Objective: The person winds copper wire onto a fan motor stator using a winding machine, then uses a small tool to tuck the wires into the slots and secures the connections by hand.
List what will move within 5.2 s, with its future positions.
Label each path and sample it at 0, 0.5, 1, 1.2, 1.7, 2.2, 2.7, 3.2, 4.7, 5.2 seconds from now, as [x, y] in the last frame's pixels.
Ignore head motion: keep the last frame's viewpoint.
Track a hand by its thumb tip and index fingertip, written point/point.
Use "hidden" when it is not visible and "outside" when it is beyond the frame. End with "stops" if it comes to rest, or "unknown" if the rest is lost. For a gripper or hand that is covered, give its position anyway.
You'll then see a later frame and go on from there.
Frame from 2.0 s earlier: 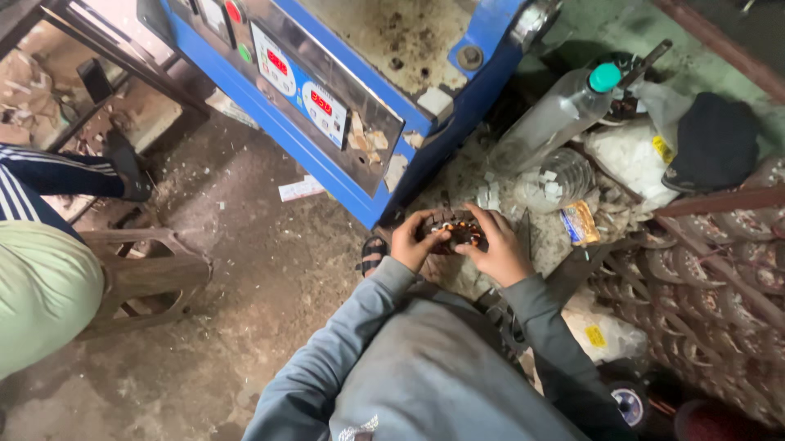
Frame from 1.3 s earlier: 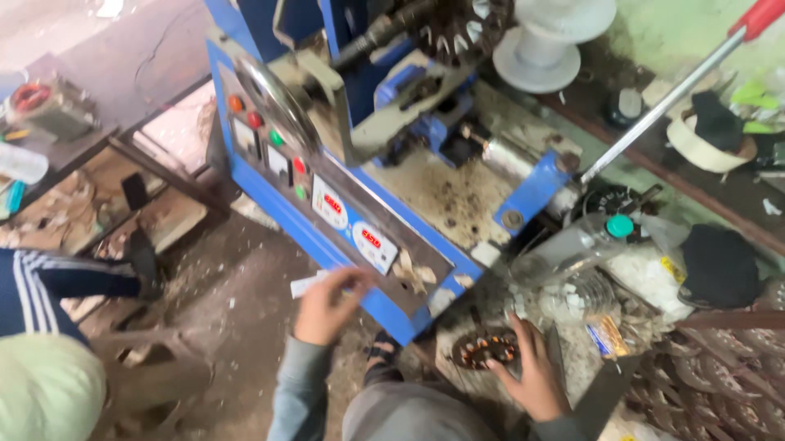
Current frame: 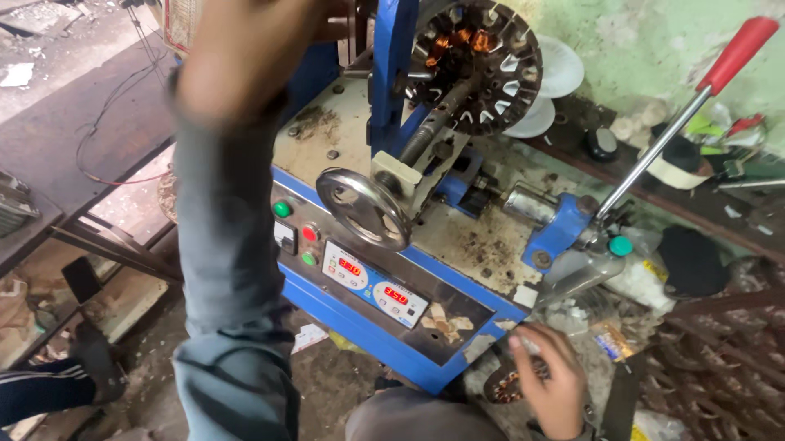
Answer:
red-handled metal lever: [687, 114] [691, 104] [618, 339] [624, 336] [649, 343] [700, 271] [705, 204] [682, 111] [631, 173] [631, 173]
large stator with white slot liners: [476, 67] [476, 67] [494, 75] [492, 76] [494, 75] [483, 68] [474, 68] [475, 64] hidden hidden
left hand: outside [539, 152]/[462, 120] [548, 119]/[454, 64] [536, 125]/[453, 66] [524, 128]/[448, 60] [517, 118]/[440, 55] [509, 115]/[436, 52] [506, 112]/[437, 51] [331, 258]/[320, 258] [355, 252]/[338, 254]
right hand: [521, 340]/[529, 326] outside [586, 398]/[598, 404] [604, 393]/[614, 398] [650, 389]/[657, 388] [753, 274]/[727, 301] outside/[775, 181] outside/[716, 14] unknown

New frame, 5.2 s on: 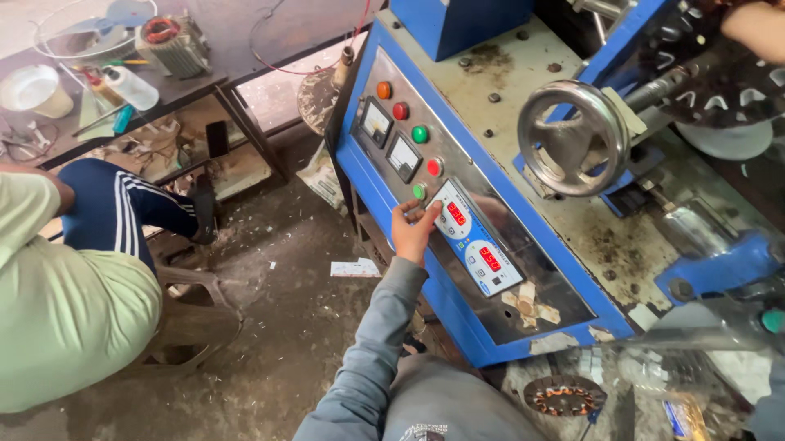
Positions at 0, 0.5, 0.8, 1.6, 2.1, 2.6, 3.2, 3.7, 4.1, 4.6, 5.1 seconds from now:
small copper-wound stator: [564, 396] [564, 396] [564, 396] [564, 396] [591, 392] [574, 383] [576, 378] [565, 376] [564, 375] [558, 370] [565, 371]
large stator with white slot liners: hidden [688, 46] [711, 42] hidden hidden hidden hidden hidden hidden hidden hidden
blue-handled screwdriver: [590, 421] [590, 421] [590, 421] [590, 421] [590, 421] [590, 421] [590, 421] [641, 402] [672, 390] [629, 380] [649, 381]
left hand: [436, 205]/[416, 200] [409, 202]/[392, 199] [403, 227]/[392, 221] [459, 378]/[451, 369] [604, 401]/[609, 366] [572, 394]/[566, 367] [565, 389]/[583, 376] [574, 383]/[566, 357] [576, 383]/[565, 359] [570, 380]/[559, 356] [574, 380]/[559, 356]

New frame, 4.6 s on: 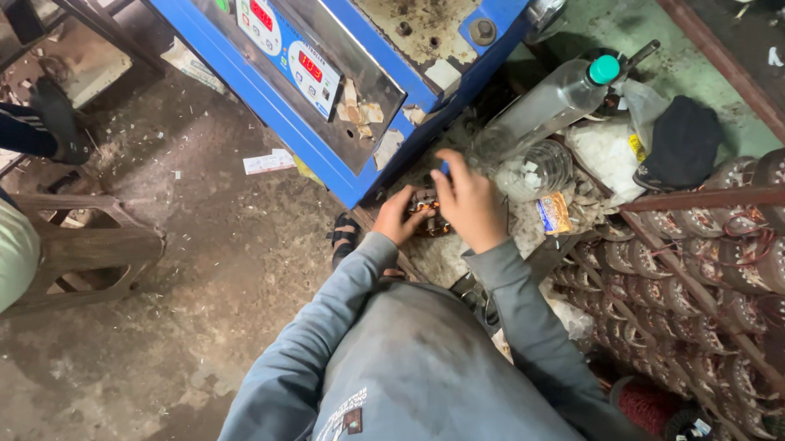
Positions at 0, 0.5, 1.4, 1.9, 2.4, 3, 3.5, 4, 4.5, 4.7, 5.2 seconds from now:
blue-handled screwdriver: [445, 175] [463, 171] [465, 166] [439, 166] [438, 168] [461, 177] [468, 193] [466, 187] [483, 234] [480, 235] [463, 253]
right hand: [435, 175]/[442, 154] [460, 159]/[467, 143] [469, 152]/[473, 130] [435, 156]/[441, 138] [432, 162]/[437, 139] [455, 171]/[466, 153] [478, 185]/[486, 177] [486, 173]/[504, 152] [495, 217]/[503, 213] [485, 212]/[489, 200] [476, 207]/[473, 196]

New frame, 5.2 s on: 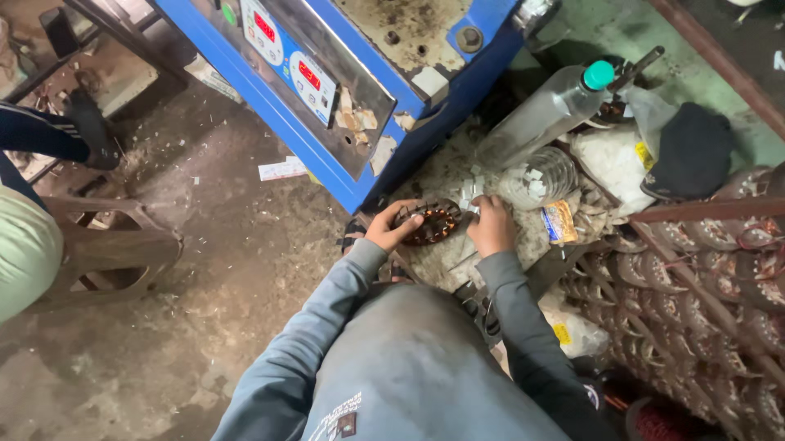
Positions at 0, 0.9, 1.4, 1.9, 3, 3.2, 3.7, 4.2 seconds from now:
left hand: [420, 222]/[420, 205] [425, 227]/[424, 211] [428, 229]/[424, 213] [430, 229]/[425, 214] [430, 228]/[422, 218] [429, 229]/[425, 214] [435, 229]/[429, 214] [437, 230]/[431, 214]
right hand: [477, 217]/[474, 206] [439, 223]/[437, 219] [436, 225]/[428, 220] [424, 235]/[418, 231] [416, 213]/[421, 203] [411, 218]/[417, 205] [409, 213]/[414, 201] [417, 207]/[420, 195]

